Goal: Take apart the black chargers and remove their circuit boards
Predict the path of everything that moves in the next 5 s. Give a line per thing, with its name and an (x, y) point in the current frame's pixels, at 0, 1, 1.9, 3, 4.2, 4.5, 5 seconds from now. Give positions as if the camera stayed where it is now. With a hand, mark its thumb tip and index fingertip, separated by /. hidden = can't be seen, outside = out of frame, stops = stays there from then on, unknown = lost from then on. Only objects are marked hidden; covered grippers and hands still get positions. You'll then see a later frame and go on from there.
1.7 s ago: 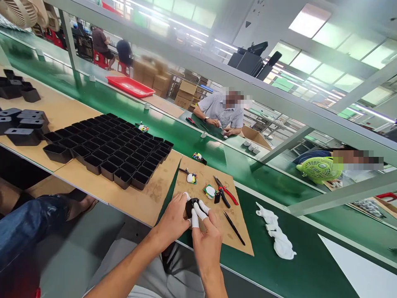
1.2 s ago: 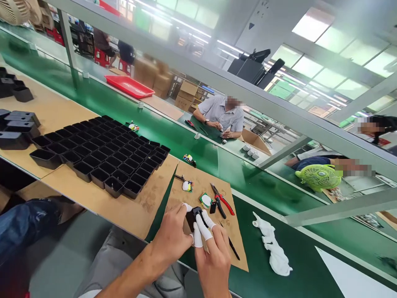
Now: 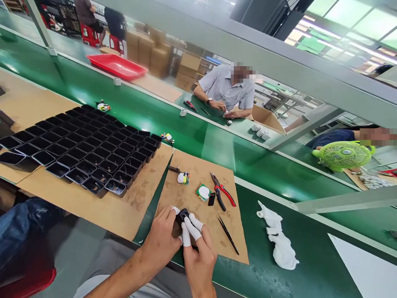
black charger: (182, 219) (178, 217) (179, 210) (214, 195) (187, 127) stops
green circuit board with black plug cap: (183, 177) (183, 177) (183, 177) (183, 177) (183, 177) (185, 178) (232, 179)
left hand: (173, 233)/(180, 225) (174, 228)/(177, 227) (174, 228)/(179, 223) (177, 230)/(176, 210) (183, 236)/(188, 231) (179, 264)/(180, 231) (117, 199)/(116, 192)
right hand: (188, 230)/(183, 219) (185, 233)/(179, 220) (187, 232)/(182, 216) (216, 207)/(212, 202) (185, 162)/(189, 154) (179, 176)/(185, 172) (234, 177)/(229, 175)

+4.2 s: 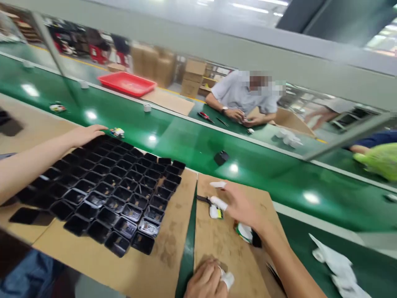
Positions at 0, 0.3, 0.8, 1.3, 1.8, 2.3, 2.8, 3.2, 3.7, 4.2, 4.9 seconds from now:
black charger housing: (143, 243) (143, 243) (141, 242) (237, 284) (269, 278) (267, 278) (267, 278) (263, 276) (264, 277) (263, 275) (259, 270)
green circuit board with black plug cap: (215, 211) (217, 218) (283, 224) (289, 262) (309, 293) (287, 293) (274, 285) (272, 283) (265, 279) (262, 274) (260, 269)
left hand: (221, 293)/(225, 284) outside/(218, 291) (140, 255)/(138, 245) (233, 296)/(228, 274) (263, 292)/(265, 257) (259, 293)/(265, 252) outside/(270, 253) (259, 295)/(267, 251) (261, 295)/(268, 252) (264, 297)/(267, 251) (258, 289)/(256, 249)
right hand: (214, 197)/(215, 184) (211, 220)/(216, 211) (290, 229)/(276, 217) (316, 280)/(282, 237) outside/(302, 281) outside/(278, 268) outside/(285, 272) outside/(278, 270) outside/(269, 263) (261, 285)/(265, 247) (256, 297)/(254, 249)

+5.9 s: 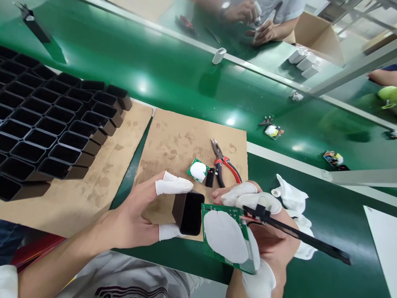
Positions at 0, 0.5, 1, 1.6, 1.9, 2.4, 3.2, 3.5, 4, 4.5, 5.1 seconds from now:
black charger housing: (189, 213) (182, 214) (180, 213) (180, 211) (180, 211) (181, 211) (187, 211) (184, 220) (136, 288) outside outside
green circuit board with black plug cap: (228, 237) (202, 223) (200, 222) (197, 220) (195, 218) (192, 215) (194, 214) (191, 225) (146, 292) hidden hidden
black tweezers: hidden hidden hidden hidden hidden hidden hidden hidden (233, 265) (233, 265) (216, 248)
left hand: (183, 227)/(192, 190) (187, 234)/(198, 191) (187, 233)/(198, 190) (185, 228)/(195, 191) (185, 228)/(194, 189) (187, 230)/(197, 191) (190, 230)/(196, 195) (187, 235)/(190, 202) (146, 284)/(131, 274) outside outside/(24, 265)
right hand: (227, 236)/(226, 208) (182, 267)/(211, 202) (183, 264)/(213, 203) (184, 257)/(216, 202) (183, 251)/(210, 202) (180, 242)/(202, 199) (188, 199)/(196, 199) (196, 206)/(191, 199) (147, 295)/(149, 285) outside/(107, 273) (184, 236)/(203, 212)

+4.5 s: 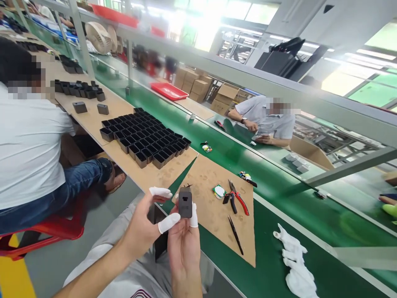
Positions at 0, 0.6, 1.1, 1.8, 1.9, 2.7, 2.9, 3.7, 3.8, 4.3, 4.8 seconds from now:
black charger housing: (185, 204) (174, 182) (176, 192) (179, 182) (181, 183) (178, 185) (178, 187) (190, 185) (191, 189) (195, 195) (197, 194)
black tweezers: (236, 235) (230, 225) (227, 226) (200, 197) (201, 198) (191, 206) (190, 210) (241, 213) stops
left hand: (175, 212)/(169, 194) (176, 187)/(167, 177) (178, 195)/(170, 184) (182, 188)/(172, 175) (183, 190)/(173, 176) (178, 194)/(167, 186) (178, 194)/(166, 188) (189, 193)/(186, 183) (188, 197)/(189, 186) (187, 202)/(196, 193) (186, 202)/(195, 195)
right hand: (190, 204)/(184, 199) (216, 204)/(222, 208) (220, 213)/(219, 213) (196, 186)/(192, 186) (196, 187)/(193, 187) (186, 194)/(182, 203) (185, 198)/(182, 208) (202, 202)/(206, 192) (192, 198)/(199, 187) (196, 202)/(200, 188) (201, 198)/(208, 186)

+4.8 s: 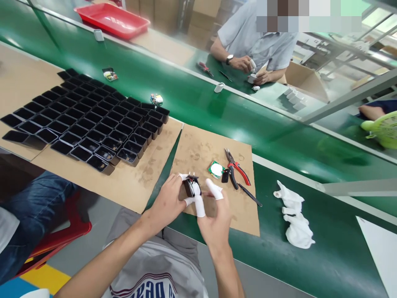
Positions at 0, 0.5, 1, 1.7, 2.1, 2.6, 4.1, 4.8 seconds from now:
black charger housing: (191, 188) (189, 187) (190, 186) (190, 188) (188, 191) (187, 193) (191, 194) (194, 196)
left hand: (181, 196)/(189, 188) (182, 196)/(192, 187) (182, 196)/(190, 190) (183, 201)/(189, 194) (183, 202)/(187, 198) (184, 201)/(184, 198) (186, 205)/(188, 198) (182, 202)/(177, 187)
right hand: (198, 194)/(204, 177) (197, 194)/(191, 185) (194, 195)/(189, 189) (196, 201)/(188, 196) (193, 199)/(191, 192) (195, 203)/(188, 194) (198, 206)/(195, 196) (199, 207)/(197, 196)

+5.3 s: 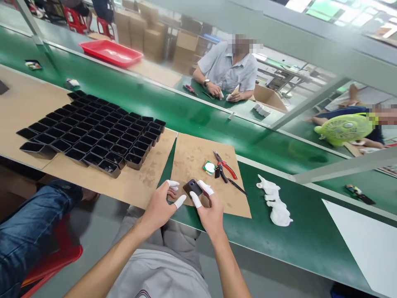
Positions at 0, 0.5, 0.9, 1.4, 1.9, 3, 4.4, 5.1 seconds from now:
black charger housing: (193, 189) (194, 201) (192, 197) (219, 192) (228, 148) (195, 116) stops
green circuit board with black plug cap: (210, 167) (210, 167) (210, 167) (210, 167) (210, 167) (212, 166) (214, 166) (214, 180)
black charger housing: (133, 161) (133, 161) (133, 161) (133, 161) (133, 161) (133, 161) (187, 181) (191, 179)
left hand: (183, 196)/(178, 187) (184, 196)/(179, 189) (178, 190)/(176, 185) (178, 192)/(175, 187) (179, 192)/(176, 186) (181, 192)/(180, 188) (184, 190)/(186, 184) (191, 187)/(194, 169)
right hand: (193, 192)/(197, 181) (195, 193)/(193, 186) (189, 195)/(188, 189) (213, 190)/(205, 184) (227, 150)/(222, 148) (206, 168)/(209, 162) (218, 166)/(214, 158) (213, 187)/(211, 168)

